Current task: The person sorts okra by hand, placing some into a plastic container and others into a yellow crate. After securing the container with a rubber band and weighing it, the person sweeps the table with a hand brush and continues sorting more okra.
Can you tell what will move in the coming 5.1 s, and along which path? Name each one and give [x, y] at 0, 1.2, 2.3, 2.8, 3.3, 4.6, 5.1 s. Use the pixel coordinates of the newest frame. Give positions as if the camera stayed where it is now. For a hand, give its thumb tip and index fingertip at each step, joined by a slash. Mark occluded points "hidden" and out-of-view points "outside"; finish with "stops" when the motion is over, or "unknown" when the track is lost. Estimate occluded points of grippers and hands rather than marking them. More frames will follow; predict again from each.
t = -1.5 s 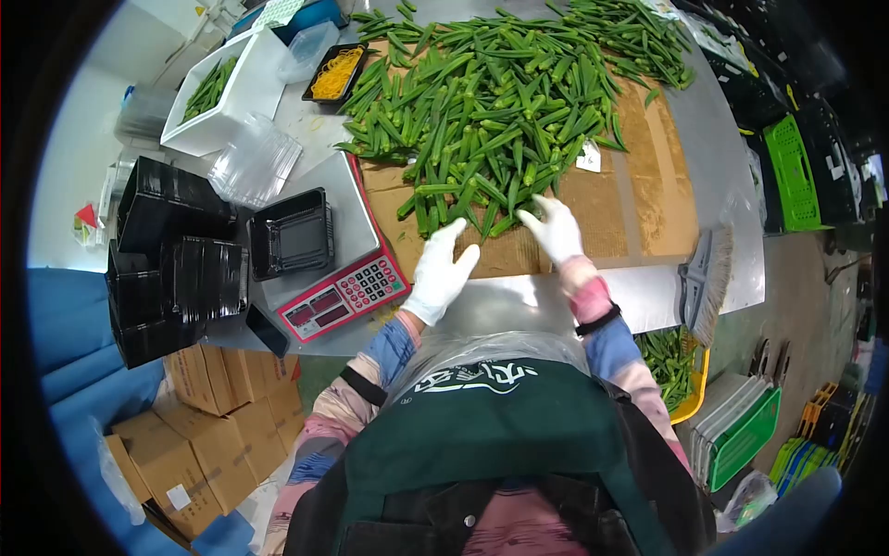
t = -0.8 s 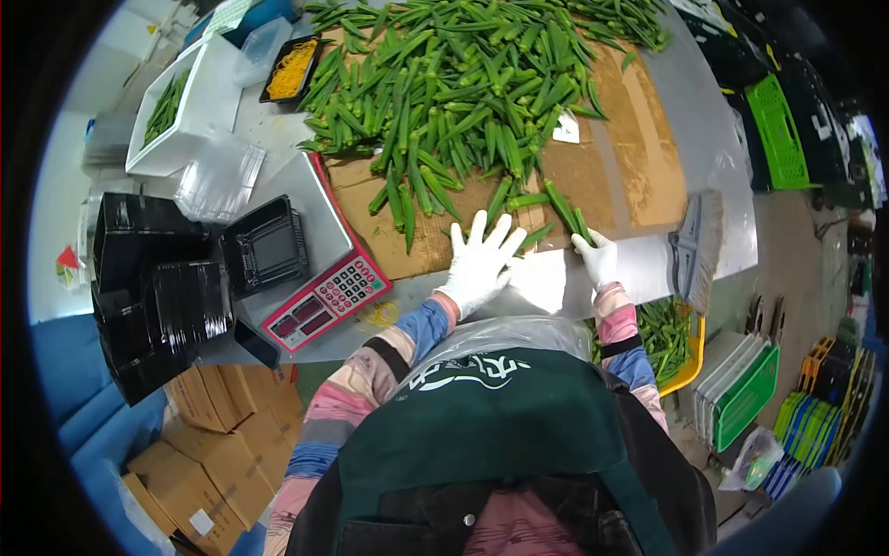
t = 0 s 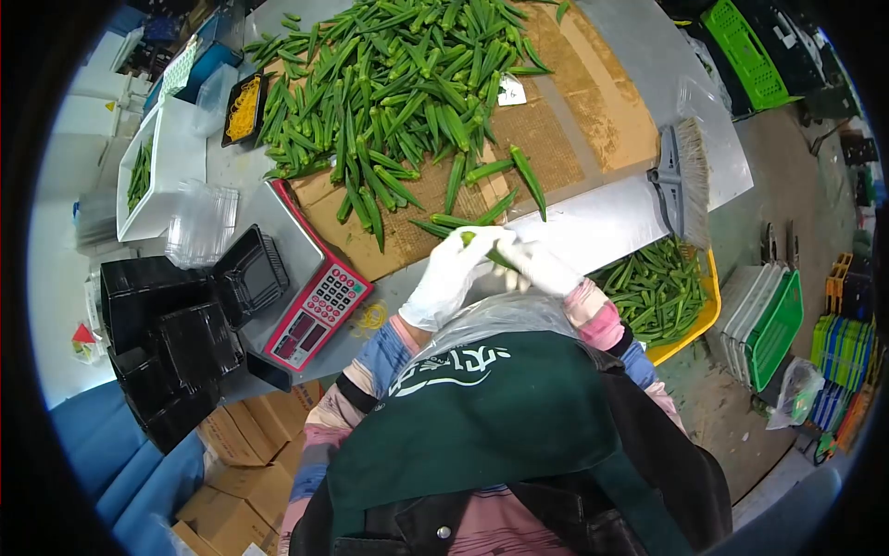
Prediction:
bunch of green okra: hidden hidden [401, 285] [358, 292] [358, 288] [359, 262] [369, 270]
green okra pod: [488, 252] [380, 275] hidden hidden hidden hidden hidden
green okra pod: [528, 181] [504, 212] [403, 287] hidden hidden hidden hidden
green okra pod: [456, 222] [456, 222] [456, 222] [601, 255] hidden hidden hidden
left hand: [484, 240]/[497, 235] [387, 259]/[387, 245] [402, 265]/[410, 254] [351, 270]/[361, 259] [368, 266]/[369, 266] [369, 243]/[375, 241] [381, 253]/[386, 250]
right hand: [499, 245]/[503, 264] [524, 222]/[524, 210] [482, 242]/[487, 237] [629, 265]/[628, 258] [461, 239]/[461, 223] [453, 221]/[423, 193] [547, 241]/[538, 201]

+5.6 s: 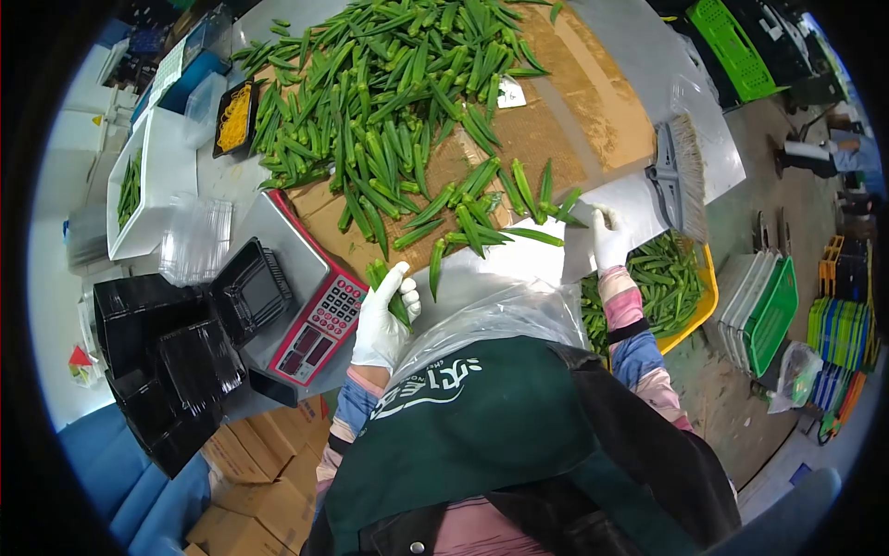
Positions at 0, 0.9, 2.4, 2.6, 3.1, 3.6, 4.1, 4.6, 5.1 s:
bunch of green okra: [389, 291] [428, 272] [462, 277] [448, 275] [448, 275] [446, 273] [432, 277] [430, 277] [440, 275]
green okra pod: [560, 214] [577, 181] hidden hidden hidden hidden hidden hidden hidden
green okra pod: [524, 188] [524, 188] [524, 188] [524, 188] [524, 188] [524, 188] [524, 188] [531, 179] [496, 232]
green okra pod: hidden hidden [482, 253] [467, 276] hidden hidden hidden hidden hidden
green okra pod: [546, 185] [546, 185] [546, 185] [546, 185] [575, 183] [563, 190] hidden hidden hidden
left hand: [398, 271]/[404, 268] [443, 254]/[447, 247] [478, 264]/[481, 249] [456, 268]/[461, 252] [445, 268]/[455, 248] [444, 264]/[458, 243] [443, 263]/[448, 245] [438, 262]/[444, 247] [456, 263]/[457, 246]
right hand: [594, 214]/[593, 205] [587, 197]/[567, 194] [505, 271]/[502, 272] [533, 220]/[533, 215] [586, 187]/[574, 194] [579, 199]/[555, 209] [526, 218]/[527, 218] [533, 177]/[525, 182] [505, 233]/[489, 233]

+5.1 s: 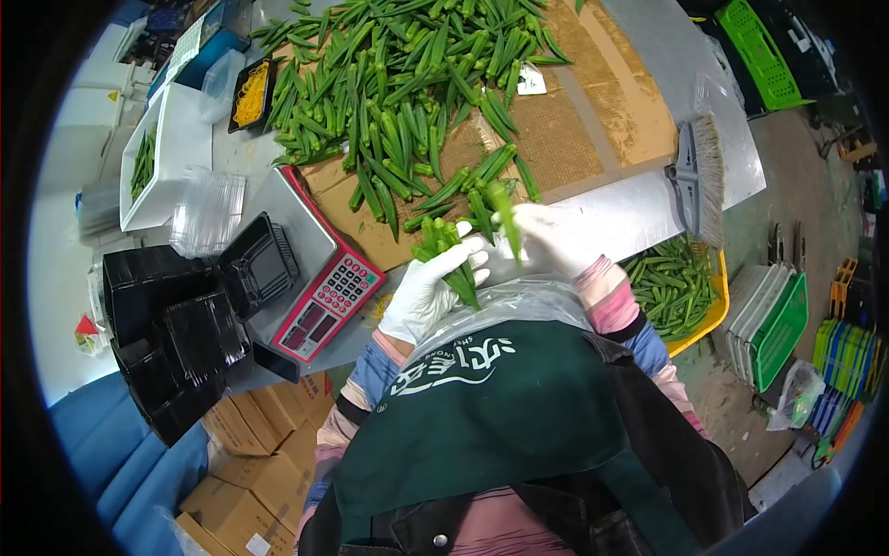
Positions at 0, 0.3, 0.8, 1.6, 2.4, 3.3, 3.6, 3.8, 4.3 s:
bunch of green okra: [446, 260] [440, 261] [444, 261] [458, 248] [424, 235] [413, 213] [403, 209] [403, 206] [423, 199]
green okra pod: [529, 223] [519, 222] [573, 199] hidden hidden hidden hidden hidden hidden
green okra pod: hidden hidden hidden hidden [530, 107] [428, 195] hidden hidden hidden
green okra pod: hidden hidden hidden hidden [552, 41] [552, 41] [552, 41] [552, 41] [594, 47]
left hand: [462, 248]/[466, 231] [457, 250]/[455, 233] [462, 249]/[459, 236] [490, 268]/[485, 239] [429, 223]/[450, 222] [412, 204]/[427, 189] [406, 198]/[413, 184] [406, 194]/[414, 184] [431, 188]/[434, 180]
right hand: [515, 222]/[499, 220] [531, 234]/[532, 227] [593, 222]/[569, 215] [490, 247]/[489, 254] [550, 126]/[533, 123] [449, 238]/[446, 225] [526, 77]/[528, 74] [559, 54]/[565, 48] [603, 61]/[587, 61]

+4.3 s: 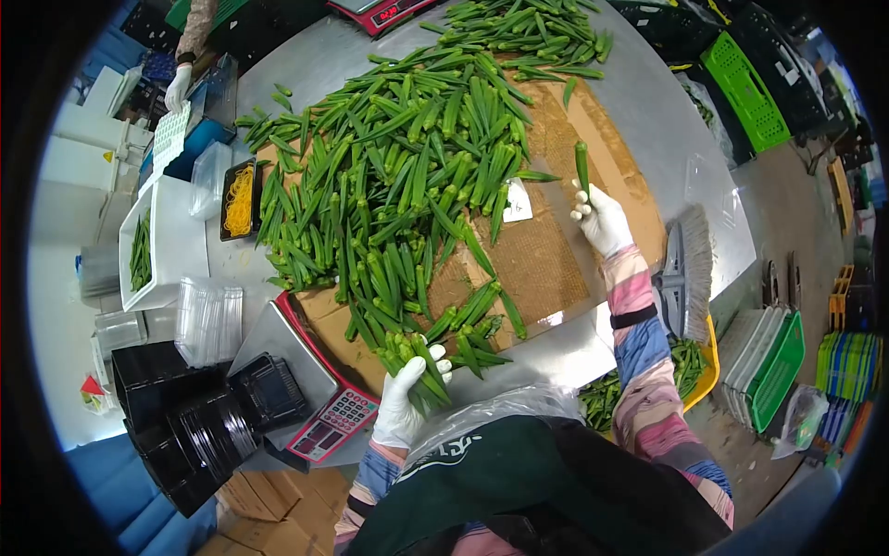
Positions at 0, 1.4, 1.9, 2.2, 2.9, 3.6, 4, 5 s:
bunch of green okra: [413, 367] [362, 389] [346, 432] [333, 439] [327, 435] [294, 437] [274, 386] [271, 395]
green okra pod: hidden hidden hidden [387, 268] [372, 320] hidden hidden hidden
left hand: [419, 362]/[422, 342] [348, 384]/[356, 367] [333, 443]/[338, 418] [319, 454]/[321, 429] [307, 453]/[316, 432] [281, 464]/[277, 435] [272, 418]/[242, 389] [296, 453]/[282, 442]
right hand: [591, 184]/[574, 183] [651, 322]/[650, 321] [378, 314]/[396, 304] [389, 287]/[400, 278] [390, 337]/[377, 334] [324, 470]/[328, 456] [385, 372]/[393, 362] [398, 351]/[396, 341]

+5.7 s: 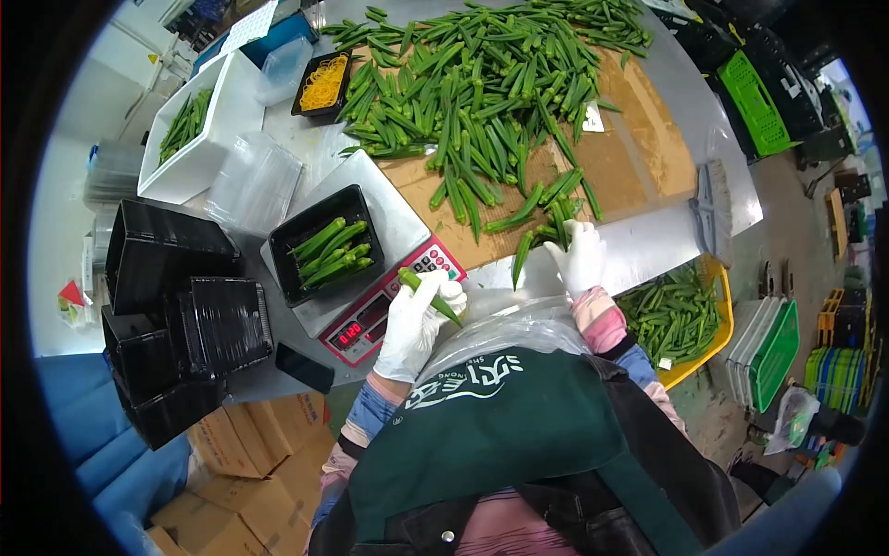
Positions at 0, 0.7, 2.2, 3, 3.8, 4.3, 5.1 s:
green okra pod: hidden hidden [573, 217] [573, 217] [593, 204] hidden hidden
green okra pod: hidden hidden [569, 222] [569, 222] [569, 222] [575, 212] [615, 215]
left hand: [433, 279]/[440, 275] [454, 286]/[461, 278] [475, 287]/[475, 270] [466, 288]/[468, 275] [457, 285]/[462, 277] stops
right hand: [554, 238]/[565, 227] [578, 249]/[558, 247] [493, 321]/[489, 315] [567, 249]/[543, 256] [587, 228]/[594, 226] [536, 232]/[552, 241] [599, 249]/[584, 252]

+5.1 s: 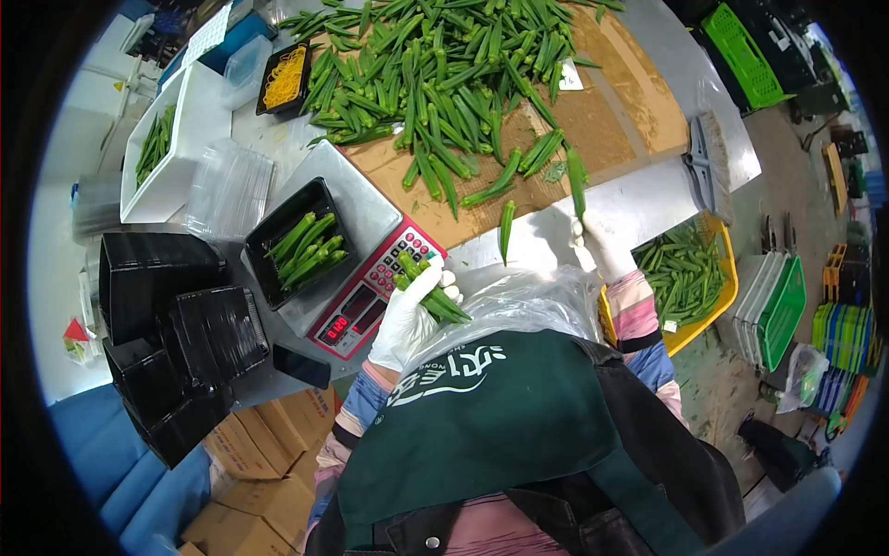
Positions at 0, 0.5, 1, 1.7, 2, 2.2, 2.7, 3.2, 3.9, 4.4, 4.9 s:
green okra pod: [575, 183] [525, 205] [430, 299] hidden hidden hidden hidden hidden hidden hidden hidden
green okra pod: [506, 231] [506, 231] [506, 231] [514, 207] [447, 266] [437, 287] hidden hidden hidden hidden hidden
green okra pod: [507, 171] [507, 171] [507, 171] [507, 171] [507, 171] [507, 171] [510, 163] [538, 180] [536, 213] [487, 213] [542, 183]
left hand: [432, 271]/[441, 261] [433, 271]/[442, 260] [425, 270]/[426, 256] [423, 268]/[427, 259] [431, 269]/[435, 255] [417, 274]/[420, 260] [416, 273]/[424, 261] stops
right hand: [585, 215]/[570, 219] [558, 220]/[544, 228] [474, 272]/[479, 277] [531, 225]/[509, 227] [476, 268]/[466, 283] [456, 268]/[465, 273] [501, 172]/[513, 181] [551, 194]/[533, 200] [555, 229]/[544, 238] [522, 231]/[502, 252] [563, 213]/[551, 210]

